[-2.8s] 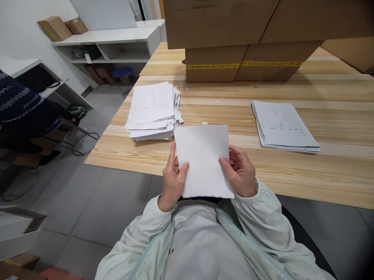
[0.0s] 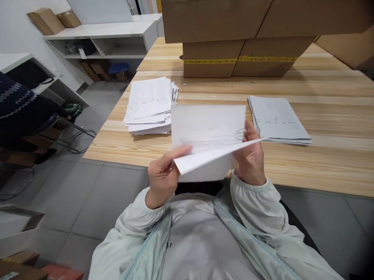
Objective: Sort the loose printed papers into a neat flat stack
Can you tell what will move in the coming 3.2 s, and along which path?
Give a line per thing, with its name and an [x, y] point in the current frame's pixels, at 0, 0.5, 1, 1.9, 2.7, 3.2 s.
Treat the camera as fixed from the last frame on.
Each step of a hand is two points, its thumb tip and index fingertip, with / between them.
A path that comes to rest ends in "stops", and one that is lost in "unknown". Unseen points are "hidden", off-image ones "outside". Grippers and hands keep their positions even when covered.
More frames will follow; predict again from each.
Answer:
thin set of white printed sheets: [209, 145] [199, 136] [200, 125] [216, 156] [237, 164] [240, 164]
left hand: [187, 157]/[184, 145] [181, 144]/[177, 135] [173, 136]/[172, 130] [194, 163]/[191, 151] [227, 166]/[225, 152] [225, 164]/[222, 149]
right hand: [230, 148]/[233, 131] [207, 145]/[210, 135] [210, 140]/[211, 132] [237, 147]/[238, 162] [245, 148]/[247, 160] [273, 122]/[268, 124]

